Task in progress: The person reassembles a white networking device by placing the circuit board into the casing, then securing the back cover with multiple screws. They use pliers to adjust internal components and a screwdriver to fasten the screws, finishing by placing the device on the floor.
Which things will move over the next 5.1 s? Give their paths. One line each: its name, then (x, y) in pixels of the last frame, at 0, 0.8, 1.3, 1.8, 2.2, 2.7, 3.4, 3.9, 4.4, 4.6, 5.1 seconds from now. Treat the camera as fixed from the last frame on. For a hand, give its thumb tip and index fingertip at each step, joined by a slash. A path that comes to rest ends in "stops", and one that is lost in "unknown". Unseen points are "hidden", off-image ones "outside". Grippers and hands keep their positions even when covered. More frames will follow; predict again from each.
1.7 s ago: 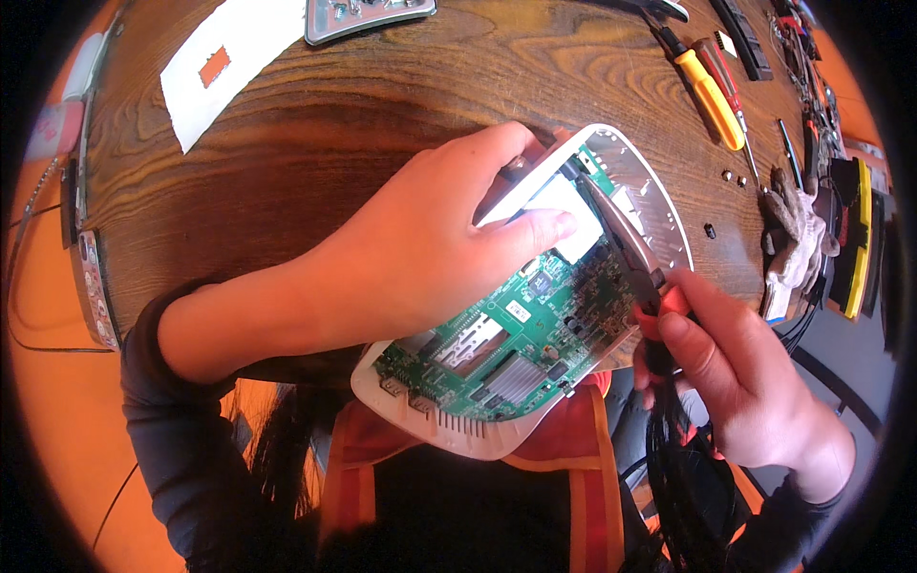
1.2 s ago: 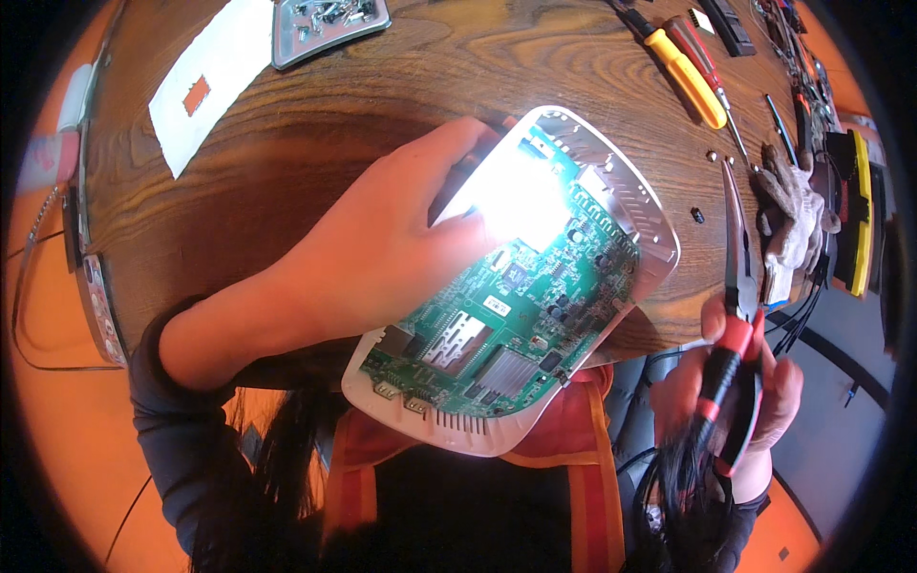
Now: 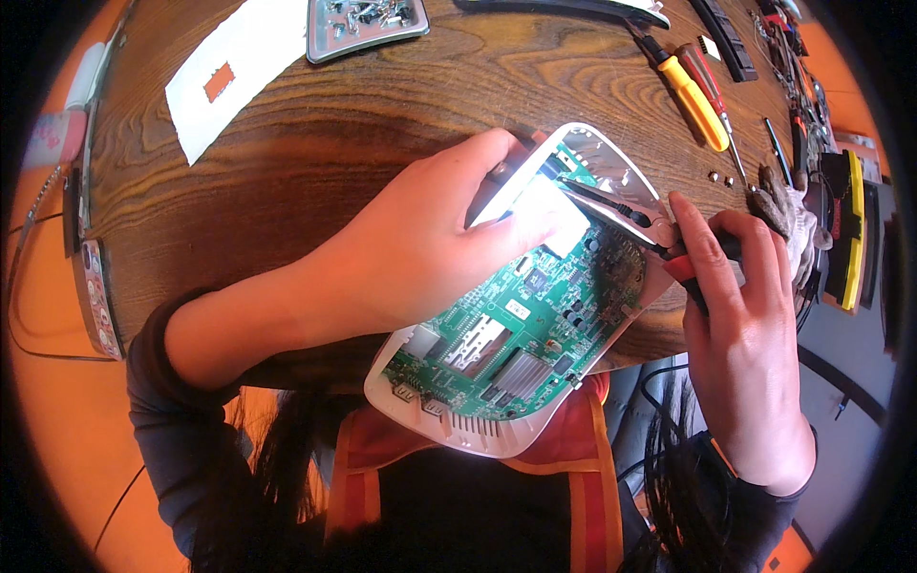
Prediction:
white device casing with green circuit board: (527, 294) (529, 292) (529, 282) (408, 253) (502, 235) (534, 238) (573, 153) (559, 157) (550, 176) (556, 167) (561, 166)
red and black needle-nose pliers: (673, 259) (648, 289) (745, 255) (730, 200) (748, 217) stops
left hand: (545, 226)/(521, 205) (539, 224)/(530, 183) (532, 209)/(515, 166) (401, 135)/(407, 144) (547, 151)/(537, 138) (410, 41)/(424, 23) (332, 50)/(439, 66) (431, 182)/(428, 94) (436, 173)/(443, 102) (457, 149)/(460, 99) (419, 77)/(460, 78)
right hand: (723, 301)/(684, 204) (666, 291)/(650, 311) (737, 281)/(745, 239) (715, 223)/(739, 189) (681, 249)/(684, 227) (710, 238)/(703, 216) (691, 144)/(687, 109) (707, 157)/(695, 109) (714, 117)/(706, 94) (663, 42)/(660, 11) unknown

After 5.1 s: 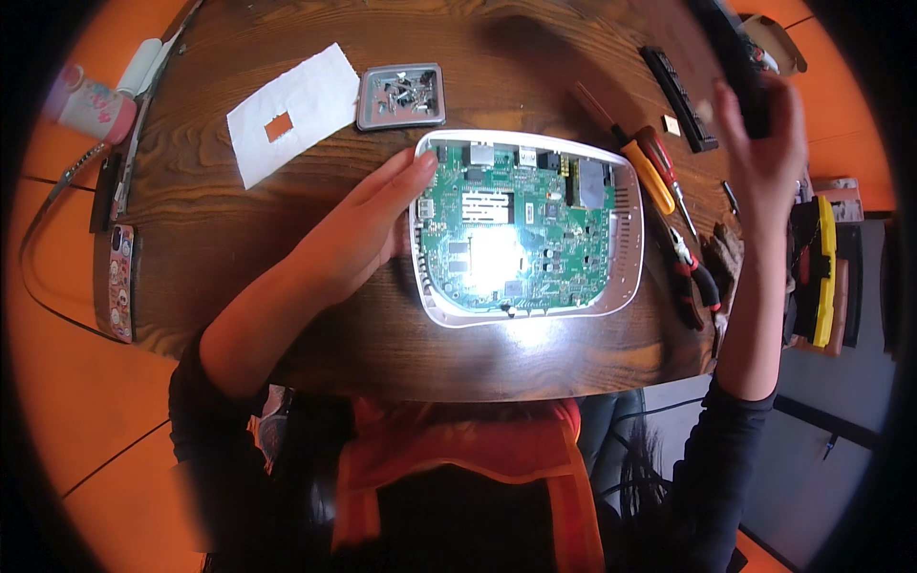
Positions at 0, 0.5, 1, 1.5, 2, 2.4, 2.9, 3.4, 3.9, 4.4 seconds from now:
white device casing with green circuit board: (527, 229) (522, 232) (516, 235) (520, 233) (502, 225) (512, 227) (502, 230) (519, 225) (525, 232) (520, 234)
white top cover with red logo: (709, 43) (716, 130) (730, 143) (730, 133) (584, 209) (557, 220) (571, 211) (667, 126) (745, 238) (563, 230)
left hand: (432, 158)/(461, 158) (420, 165)/(445, 154) (410, 167)/(436, 162) (422, 165)/(442, 158) (415, 137)/(468, 155) (410, 131)/(471, 158) (424, 132)/(471, 152) (439, 147)/(466, 157) (436, 164)/(463, 161) (407, 131)/(459, 156)
right hand: (714, 87)/(740, 75) (754, 139)/(727, 108) (746, 149)/(720, 132) (748, 153)/(727, 132) (661, 152)/(617, 136) (613, 162)/(581, 142) (642, 126)/(615, 118) (735, 141)/(692, 122) (742, 323)/(724, 278) (555, 337)/(557, 303)

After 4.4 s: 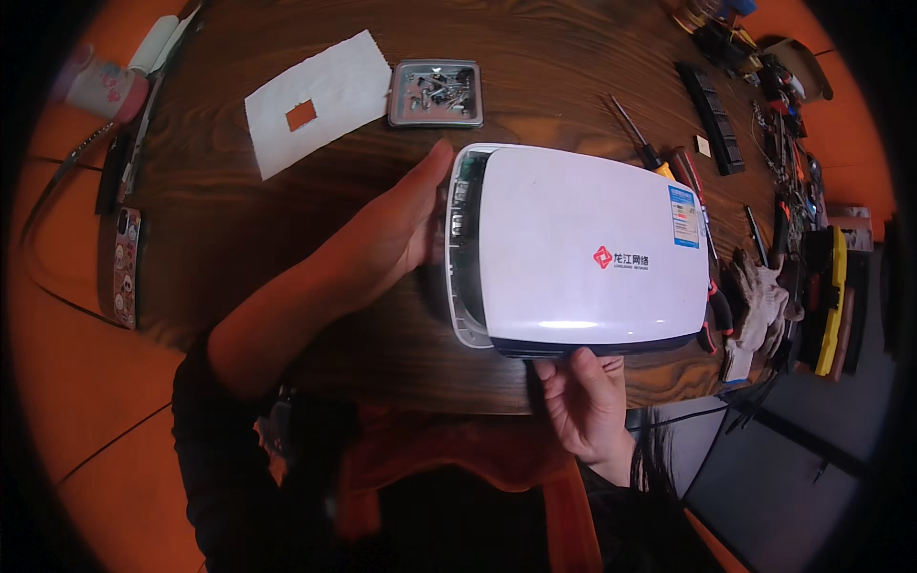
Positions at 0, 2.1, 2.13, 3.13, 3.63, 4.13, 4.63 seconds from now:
white device casing with green circuit board: (552, 249) (558, 243) (558, 244) (618, 239) (621, 231) (565, 297) (580, 283)
white top cover with red logo: (595, 249) (560, 222) (561, 222) (592, 279) (595, 273) (561, 296) (580, 279)
left hand: (443, 132)/(492, 160) (501, 228)/(487, 164) (501, 226)/(486, 160) (484, 313)/(501, 226) (452, 273)/(470, 195) (504, 336)/(523, 235) (524, 325)/(542, 224)
right hand: (575, 354)/(580, 320) (629, 301)/(661, 216) (629, 305)/(660, 219) (737, 307)/(729, 238) (707, 312)/(719, 245) (651, 235)/(628, 235) unknown

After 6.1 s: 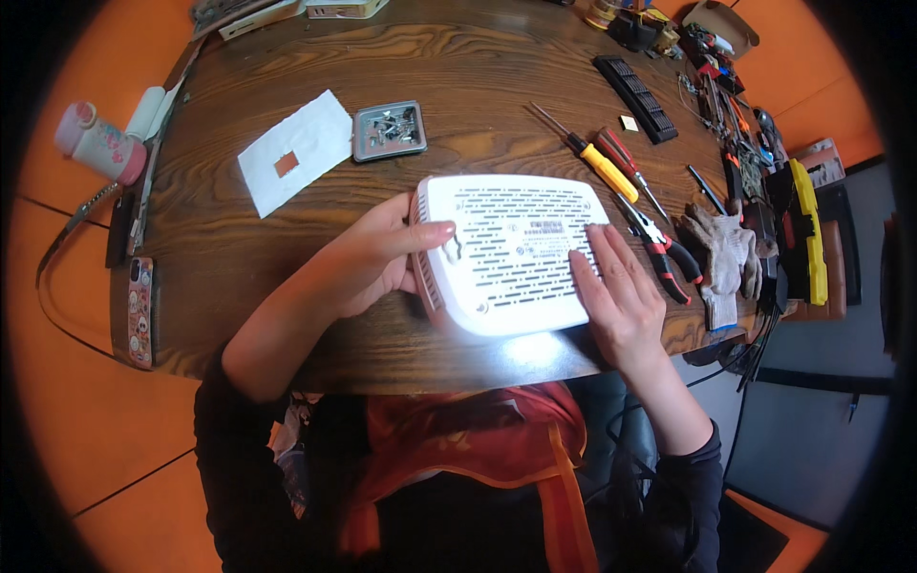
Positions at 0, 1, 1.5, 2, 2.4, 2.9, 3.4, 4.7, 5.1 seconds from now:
white device casing with green circuit board: (513, 255) (506, 271) (499, 268) stops
yellow-handled screwdriver: (590, 155) (590, 155) (590, 155) (590, 155) (590, 155) (590, 155) (590, 155) (588, 137) (563, 192)
small metal screw: hidden hidden hidden hidden hidden hidden (363, 153) hidden (432, 165)
left hand: (451, 218)/(462, 202) (422, 275)/(404, 196) (350, 142)/(345, 122) (354, 150)/(364, 143) (363, 165)/(378, 146) (359, 164)/(362, 148) (349, 158)/(346, 150) (388, 184)/(392, 167) (412, 164)/(409, 135)
right hand: (575, 283)/(569, 254) (560, 358)/(597, 260) (569, 339)/(600, 258) (632, 230)/(637, 193) (652, 232)/(648, 204) (658, 221)/(656, 204) (656, 265)/(668, 237) (605, 158)/(610, 139) (573, 226)/(589, 191)

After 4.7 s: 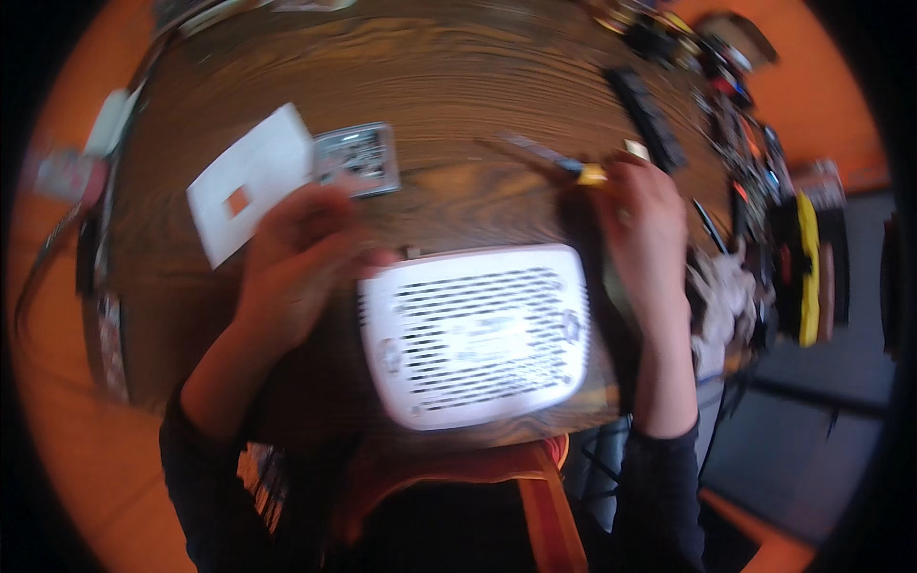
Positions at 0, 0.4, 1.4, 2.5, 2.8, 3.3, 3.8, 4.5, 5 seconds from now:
white device casing with green circuit board: (476, 335) (476, 335) (476, 335) (458, 347) (463, 351) (477, 345) stops
yellow-handled screwdriver: (590, 173) (557, 261) (566, 234) (673, 310) (666, 295) (650, 277) (641, 275) (630, 263) (638, 261)
small metal screw: hidden (429, 207) (418, 216) (556, 290) (554, 285) stops
left hand: (347, 237)/(351, 214) (374, 213)/(372, 171) (372, 232)/(373, 196) (451, 458)/(491, 430) (457, 455)/(491, 432) (473, 446)/(508, 424) (467, 444)/(506, 423) (476, 440)/(506, 420) (468, 439)/(500, 433)
right hand: (606, 194)/(615, 173) (562, 291)/(586, 253) (622, 260)/(651, 217) (757, 359)/(754, 296) (762, 345)/(777, 280) (721, 288)/(814, 223) (687, 279)/(790, 205) (655, 274)/(783, 209) (656, 271)/(775, 192)

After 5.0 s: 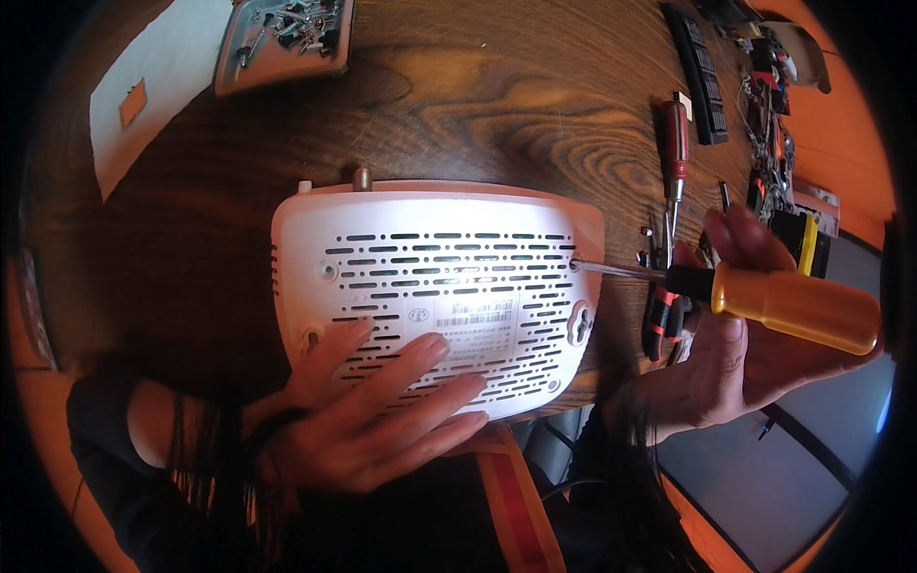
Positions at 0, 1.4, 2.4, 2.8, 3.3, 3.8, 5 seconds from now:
white device casing with green circuit board: (438, 301) (447, 308) (447, 308) (447, 308) (447, 308) (447, 308) (467, 275)
yellow-handled screwdriver: (726, 289) (744, 218) (733, 227) (731, 207) (733, 298) (721, 304) (800, 283)
small metal screw: hidden hidden (332, 56) (387, 121) (490, 257) (489, 265) (516, 252)
left hand: (416, 413)/(459, 422) (236, 45)/(248, 41) (318, 59)/(312, 45) (329, 52)/(323, 42) (463, 260)/(458, 243) (454, 267)/(458, 254) (482, 408)/(508, 379)
right hand: (734, 305)/(869, 274) (753, 220)/(733, 168) (745, 226)/(715, 172) (754, 216)/(723, 160) (769, 362)/(833, 297) (750, 369)/(833, 323) (823, 359)/(879, 259)

